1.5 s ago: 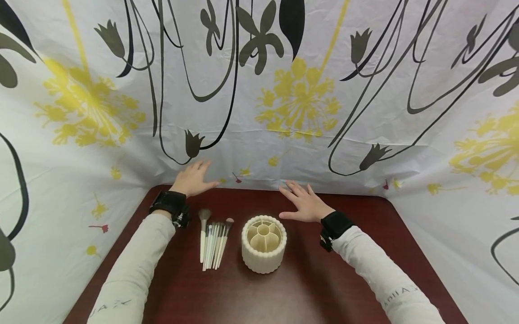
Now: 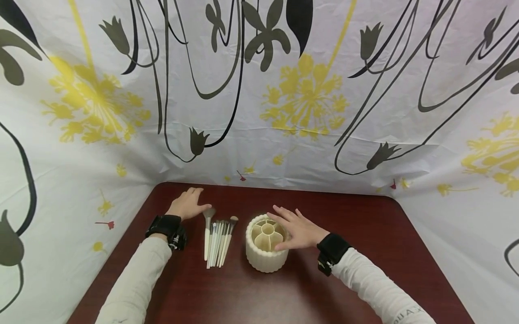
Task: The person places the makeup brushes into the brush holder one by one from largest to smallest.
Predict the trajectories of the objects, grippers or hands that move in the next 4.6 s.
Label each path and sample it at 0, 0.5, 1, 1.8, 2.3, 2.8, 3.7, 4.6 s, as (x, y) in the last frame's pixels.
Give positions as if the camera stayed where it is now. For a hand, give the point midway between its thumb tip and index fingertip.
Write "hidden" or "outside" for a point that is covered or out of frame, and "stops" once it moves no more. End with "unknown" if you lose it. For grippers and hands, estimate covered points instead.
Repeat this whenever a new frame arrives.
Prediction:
large fluffy powder brush: (208, 233) (208, 233) (208, 233) (208, 233) (207, 232) (206, 231) (203, 227) (217, 208)
left hand: (207, 198) (207, 210) (208, 219) (208, 225) (210, 226) (209, 228) (206, 223) (219, 208)

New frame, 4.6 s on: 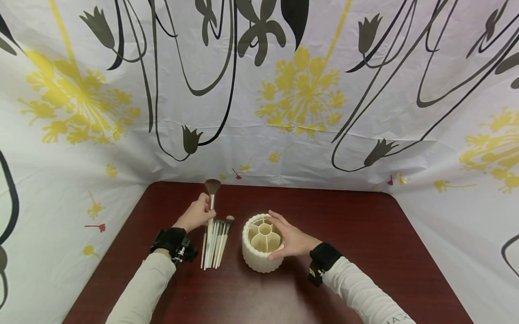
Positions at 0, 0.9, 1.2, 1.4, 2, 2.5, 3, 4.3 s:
large fluffy powder brush: (212, 209) (233, 199) (241, 199) (246, 200) (254, 208) (254, 214) (252, 218) (252, 228)
left hand: (213, 209) (235, 198) (243, 199) (248, 200) (255, 207) (257, 214) (256, 218) (254, 228)

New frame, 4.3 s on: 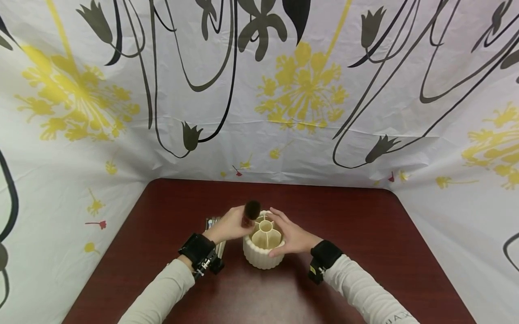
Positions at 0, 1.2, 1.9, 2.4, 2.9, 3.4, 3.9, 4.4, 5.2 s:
left hand: (255, 225) (227, 223) (211, 223) (220, 222) (227, 222) (231, 224) (233, 225) stops

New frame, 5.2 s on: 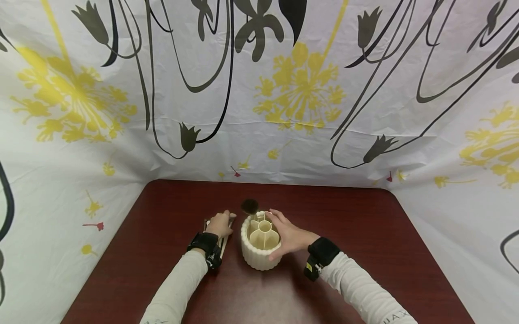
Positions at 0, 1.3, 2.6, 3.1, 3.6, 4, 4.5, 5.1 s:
medium angled makeup brush: (225, 238) (227, 234) (229, 225) (226, 222) (227, 220) (228, 217) (232, 214) (237, 210)
left hand: (234, 225) (236, 225) (236, 215) (231, 213) (230, 210) (230, 208) (233, 204) (236, 199)

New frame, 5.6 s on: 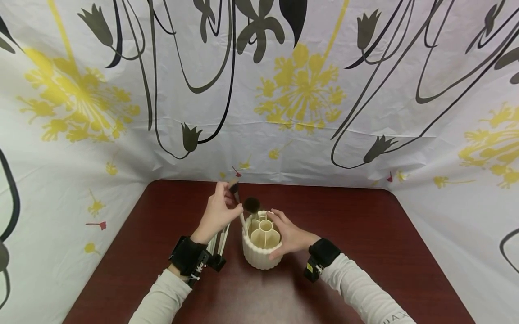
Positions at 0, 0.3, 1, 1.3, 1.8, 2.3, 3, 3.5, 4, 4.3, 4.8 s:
medium angled makeup brush: (240, 209) (240, 209) (243, 215) (243, 217) (245, 220) (247, 223) (251, 224) (250, 227) (250, 229) (250, 229) (250, 223)
left hand: (238, 198) (238, 199) (242, 204) (242, 207) (245, 211) (247, 216) (250, 220) (249, 224) (250, 226) (250, 226) (240, 229)

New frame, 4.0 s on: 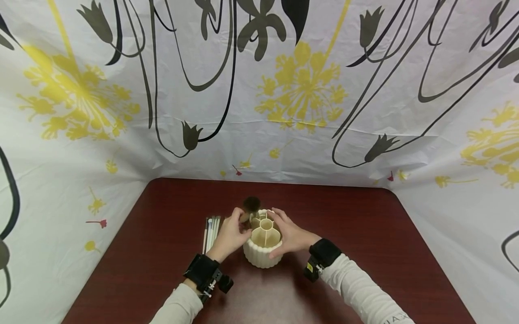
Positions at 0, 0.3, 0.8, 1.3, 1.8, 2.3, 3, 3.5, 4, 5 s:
left hand: (251, 225) (251, 225) (240, 228) (219, 226) (216, 229) (220, 229) (223, 227) (226, 228) stops

